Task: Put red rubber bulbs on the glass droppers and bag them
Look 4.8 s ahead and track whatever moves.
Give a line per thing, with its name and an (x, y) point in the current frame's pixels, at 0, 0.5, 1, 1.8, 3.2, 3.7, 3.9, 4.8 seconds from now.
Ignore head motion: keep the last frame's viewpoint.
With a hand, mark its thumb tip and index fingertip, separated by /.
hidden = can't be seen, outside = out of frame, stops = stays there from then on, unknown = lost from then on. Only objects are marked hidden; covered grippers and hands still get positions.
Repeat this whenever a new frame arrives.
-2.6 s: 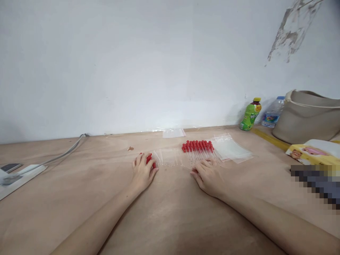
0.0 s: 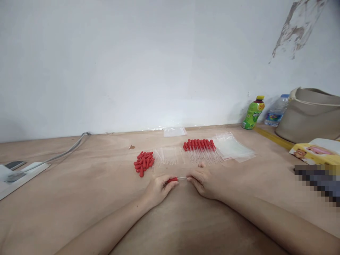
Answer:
red rubber bulb: (173, 180) (172, 178) (185, 148) hidden (185, 147) stops
clear glass dropper tube: (184, 178) (183, 177) (190, 154) hidden hidden hidden hidden hidden
clear glass dropper tube: hidden hidden hidden hidden (187, 172) (184, 175) (184, 177) (185, 179)
left hand: (176, 182)/(179, 180) (175, 181)/(178, 179) (171, 179)/(173, 172) (171, 179)/(173, 179) (172, 176)/(176, 172) (176, 178)/(175, 179) (175, 177)/(177, 178) (176, 182)/(179, 180)
right hand: (190, 177)/(190, 182) (186, 177)/(189, 182) (191, 151)/(193, 157) (182, 155)/(183, 156) (197, 173)/(190, 172) (192, 178)/(188, 178) stops

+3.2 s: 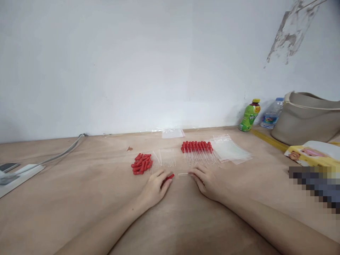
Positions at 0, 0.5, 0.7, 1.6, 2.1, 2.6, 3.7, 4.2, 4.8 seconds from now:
red rubber bulb: (170, 177) (170, 178) (170, 178) (171, 182) (171, 184) (181, 159) (180, 149) stops
clear glass dropper tube: (185, 174) (182, 177) (182, 179) (183, 182) (182, 182) (189, 165) hidden hidden hidden
left hand: (170, 179)/(173, 174) (174, 180)/(173, 181) (173, 179)/(175, 180) (174, 185)/(176, 183) (174, 186)/(176, 184) (170, 183)/(172, 174) (170, 185)/(173, 184) (171, 184)/(173, 184) (149, 153)/(151, 155)
right hand: (194, 176)/(188, 175) (190, 180)/(186, 181) (189, 182)/(186, 184) (190, 181)/(187, 183) (186, 182)/(187, 188) (192, 168)/(192, 172) (179, 153)/(182, 154) (175, 155)/(176, 155) (190, 174)/(183, 171)

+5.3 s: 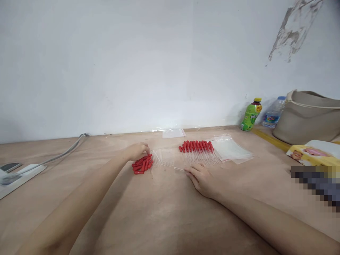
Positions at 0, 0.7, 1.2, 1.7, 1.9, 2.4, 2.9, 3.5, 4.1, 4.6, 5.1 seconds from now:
red rubber bulb: (147, 154) (166, 175) (168, 176) (170, 181) (169, 178) (169, 183) (169, 183) (182, 149) (181, 149) hidden hidden
clear glass dropper tube: (181, 170) (181, 171) (179, 177) (181, 179) (181, 176) (180, 181) (180, 182) (189, 157) hidden hidden hidden
left hand: (147, 154)/(149, 156) (170, 177)/(169, 179) (172, 177)/(172, 180) (174, 182)/(176, 185) (173, 181)/(175, 177) (173, 186)/(175, 182) (173, 186)/(174, 183) (171, 184)/(172, 180) stops
right hand: (190, 173)/(184, 171) (189, 174)/(186, 174) (186, 180)/(187, 182) (187, 178)/(186, 182) (187, 176)/(186, 178) (186, 181)/(186, 184) (184, 180)/(187, 187) (188, 153)/(189, 159) (183, 151)/(188, 153) (174, 156)/(177, 155) (172, 154)/(174, 156)

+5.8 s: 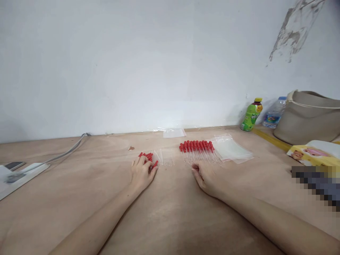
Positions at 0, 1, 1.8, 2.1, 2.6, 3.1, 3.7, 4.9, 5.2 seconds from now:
red rubber bulb: (155, 165) (172, 176) (172, 183) (171, 181) (170, 184) (170, 185) (182, 149) hidden hidden
clear glass dropper tube: (190, 166) (182, 176) (183, 181) (183, 180) (181, 183) (181, 184) (188, 157) hidden hidden
left hand: (156, 166)/(153, 167) (172, 177)/(174, 179) (176, 185)/(178, 186) (175, 184)/(177, 181) (175, 186)/(176, 186) (175, 187)/(177, 188) (170, 186)/(174, 179) (171, 187)/(174, 184) (170, 187)/(174, 184)
right hand: (195, 171)/(194, 167) (189, 179)/(185, 180) (190, 181)/(182, 182) (190, 181)/(186, 181) (187, 181)/(186, 187) (184, 183)/(187, 190) (189, 155)/(191, 161) unknown

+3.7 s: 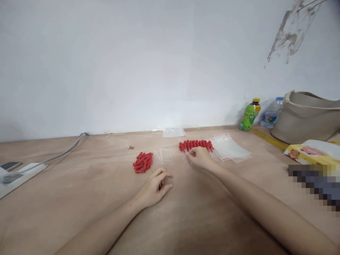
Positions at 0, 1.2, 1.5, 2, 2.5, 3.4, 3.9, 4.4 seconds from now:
red rubber bulb: hidden hidden hidden hidden (141, 164) (170, 176) (172, 181) (170, 180)
clear glass dropper tube: hidden hidden hidden (183, 160) (188, 164) (180, 177) stops
left hand: (171, 185)/(174, 178) (171, 186)/(174, 183) (171, 186)/(174, 183) (146, 161)/(143, 161) (148, 160)/(147, 162) (174, 179)/(176, 180) (175, 183)/(177, 183) (174, 182)/(176, 180)

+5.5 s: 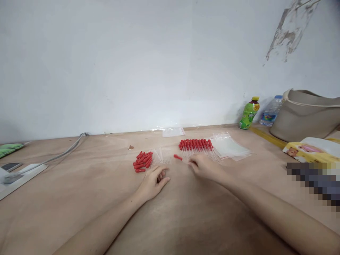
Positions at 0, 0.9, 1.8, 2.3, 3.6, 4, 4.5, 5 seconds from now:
red rubber bulb: (178, 157) (177, 147) stops
red rubber bulb: hidden hidden hidden (136, 157) (171, 180) (172, 176) (171, 173) (169, 174)
clear glass dropper tube: hidden hidden (176, 150) (185, 167) (185, 168) (184, 171) (182, 171) (180, 175)
left hand: (169, 177)/(171, 170) (169, 179)/(171, 177) (160, 168)/(159, 170) (143, 160)/(140, 158) (170, 180)/(174, 179) (170, 176)/(175, 170) (172, 174)/(173, 176) (172, 175)/(173, 177)
right hand: (190, 163)/(190, 168) (179, 152)/(181, 152) (179, 154)/(180, 154) (194, 168)/(193, 171) (194, 169)/(189, 168) (192, 172)/(188, 171) (191, 176)/(185, 174) (187, 180)/(181, 179)

